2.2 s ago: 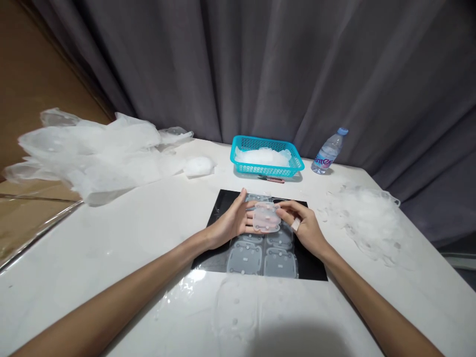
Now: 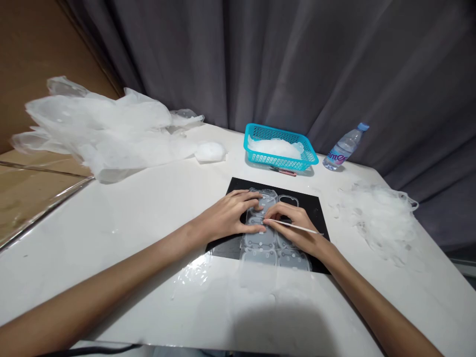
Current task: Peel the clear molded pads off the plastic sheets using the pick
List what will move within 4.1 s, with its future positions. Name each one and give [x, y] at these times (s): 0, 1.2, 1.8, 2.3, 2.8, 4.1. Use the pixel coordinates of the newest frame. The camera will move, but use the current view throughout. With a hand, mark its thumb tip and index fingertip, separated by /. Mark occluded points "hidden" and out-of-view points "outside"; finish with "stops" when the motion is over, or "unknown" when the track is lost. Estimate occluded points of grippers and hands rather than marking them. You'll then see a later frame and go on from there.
white flat pick tool: [295, 227] [287, 237] [318, 184] [293, 197] [270, 196] hidden
clear molded pad: [262, 202] [262, 202] [277, 181] [259, 220] [278, 227] [264, 209]
clear plastic sheet of molded pads: [277, 264] [277, 264] [272, 253] stops
left hand: [266, 233]/[261, 213] [266, 231]/[264, 204] [264, 211]/[255, 197] [265, 209]/[262, 209] [261, 234]/[274, 238] [249, 183]/[270, 199]
right hand: [266, 220]/[267, 224] [266, 225]/[259, 219] [287, 177]/[285, 184] [274, 182]/[268, 195] [267, 186]/[268, 192] [276, 200]/[275, 199]

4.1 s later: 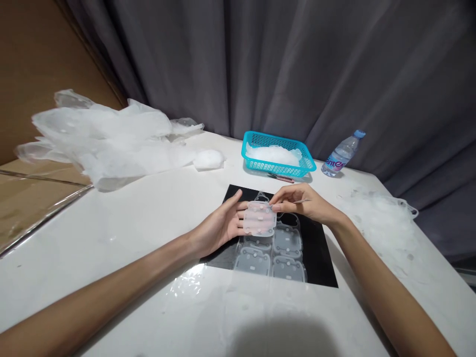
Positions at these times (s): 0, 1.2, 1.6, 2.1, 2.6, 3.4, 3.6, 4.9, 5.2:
white flat pick tool: hidden [297, 166] [324, 221] [318, 245] [313, 246] [316, 243] [315, 246] [334, 224] [289, 228]
clear molded pad: [260, 218] [290, 155] hidden hidden hidden hidden hidden hidden hidden
clear molded pad: [287, 239] [287, 239] [287, 239] [287, 239] [287, 239] [287, 239] [287, 239] [266, 230] [267, 234]
clear plastic sheet of molded pads: [271, 265] [266, 261] [259, 249] [261, 255] stops
left hand: [245, 192]/[267, 207] [265, 242]/[276, 223] [256, 217]/[266, 207] [280, 243]/[282, 224] [281, 245]/[282, 222] [282, 245]/[281, 220] [283, 246]/[281, 221] [274, 220]/[270, 220] [273, 220]/[265, 223]
right hand: [273, 210]/[272, 208] [293, 157]/[290, 164] [299, 212]/[295, 219] [292, 236]/[289, 237] [289, 239]/[285, 240] [292, 236]/[287, 239] [291, 240]/[286, 241] [300, 206]/[283, 213] [271, 215]/[269, 221]

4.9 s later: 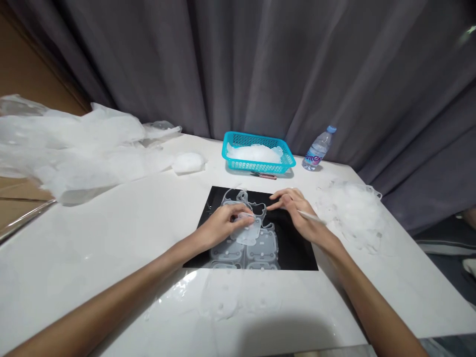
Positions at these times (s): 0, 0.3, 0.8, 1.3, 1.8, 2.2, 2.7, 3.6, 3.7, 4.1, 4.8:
white flat pick tool: [309, 216] [272, 224] [276, 218] [265, 222] [277, 209] [288, 234] [293, 242] [294, 234] [291, 231] [298, 217] [278, 229]
clear molded pad: [247, 229] [248, 232] [250, 235] [253, 236] [251, 225] [255, 221] [259, 221] [254, 223] stops
left hand: [256, 219]/[254, 219] [255, 218]/[249, 223] [252, 224]/[247, 227] [245, 228]/[253, 234] [251, 218]/[247, 219] [251, 218]/[251, 218] [252, 219]/[254, 217] [255, 213]/[253, 216] stops
right hand: [278, 202]/[264, 210] [253, 214]/[253, 220] [251, 218]/[253, 224] [258, 206]/[260, 214] [276, 196]/[274, 200] [265, 219]/[264, 218] [269, 219]/[268, 220] [267, 217]/[265, 217] [265, 216]/[265, 217] [267, 212]/[269, 215] [262, 215]/[263, 210]

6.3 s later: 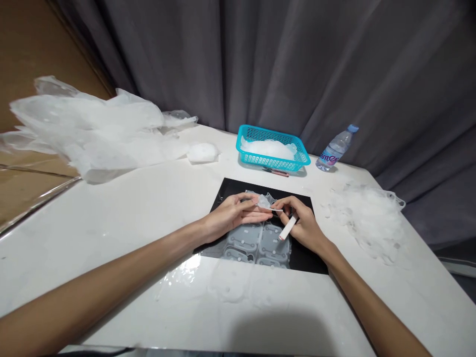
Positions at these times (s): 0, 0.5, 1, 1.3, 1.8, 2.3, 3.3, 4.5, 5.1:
white flat pick tool: [288, 227] [287, 227] [301, 164] [280, 166] [275, 231] [272, 232] [279, 234] [272, 239] [273, 245]
clear molded pad: [268, 206] [268, 205] [288, 150] [269, 147] hidden hidden hidden hidden hidden
clear plastic sheet of molded pads: [257, 253] [257, 253] [257, 253] [257, 253] [253, 258] [251, 259] [247, 256] stops
left hand: [261, 198]/[260, 198] [261, 198]/[261, 200] [252, 222]/[258, 204] [251, 228]/[252, 208] [242, 231]/[249, 211] [244, 239]/[247, 211] [244, 189]/[239, 193] [242, 241]/[247, 220] [243, 239]/[248, 217]
right hand: [279, 211]/[278, 211] [278, 211]/[278, 211] [297, 150]/[296, 150] [277, 147]/[273, 156] [250, 224]/[248, 225] [247, 228]/[246, 230] [253, 232]/[252, 233] [252, 231]/[246, 233] [250, 234]/[245, 234]

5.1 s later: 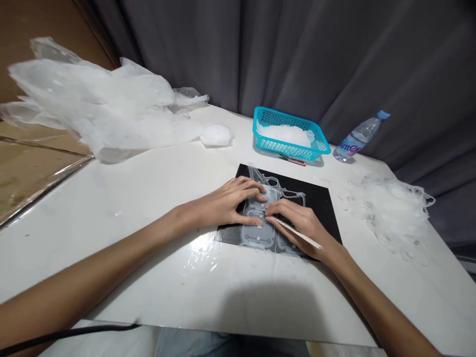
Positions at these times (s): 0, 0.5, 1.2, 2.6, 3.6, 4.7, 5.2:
white flat pick tool: [296, 233] [289, 234] [314, 194] [281, 198] [286, 189] [297, 194] [301, 192]
clear molded pad: [260, 201] [260, 201] [264, 187] [259, 204] [255, 190] [260, 192] [262, 194]
clear plastic sheet of molded pads: [276, 245] [276, 245] [276, 245] [270, 230] [273, 226] stops
left hand: [263, 226]/[266, 204] [262, 226]/[264, 175] [261, 196]/[258, 186] [265, 189]/[263, 198] [258, 175]/[251, 181] [266, 195]/[265, 193] [269, 191]/[262, 191]
right hand: [271, 221]/[265, 220] [266, 210]/[256, 207] [278, 189]/[270, 194] [266, 185]/[262, 192] [270, 182]/[269, 187] [272, 192]/[273, 192] [274, 191]/[276, 189]

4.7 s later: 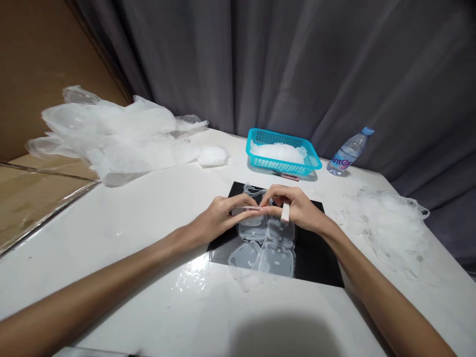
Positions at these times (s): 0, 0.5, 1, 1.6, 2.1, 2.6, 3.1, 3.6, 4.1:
white flat pick tool: [286, 212] [290, 210] [293, 217] [266, 241] [286, 227] [286, 224] [288, 222] [297, 205] [301, 160]
clear molded pad: [251, 211] [253, 213] [250, 219] [249, 205] [253, 206] [255, 208] [256, 209] [261, 205] [291, 152]
left hand: [257, 214]/[257, 211] [259, 210]/[254, 210] [259, 211]/[255, 218] [251, 196]/[254, 201] [250, 199]/[261, 202] [257, 204]/[264, 207] [256, 208]/[258, 214] [257, 204]/[261, 206] [256, 241]/[267, 220]
right hand: [260, 211]/[263, 211] [264, 210]/[267, 208] [264, 218]/[258, 211] [252, 231]/[251, 220] [264, 217]/[264, 219] [259, 224]/[259, 212] [261, 226]/[258, 216] [270, 197]/[269, 199] [300, 145]/[296, 151]

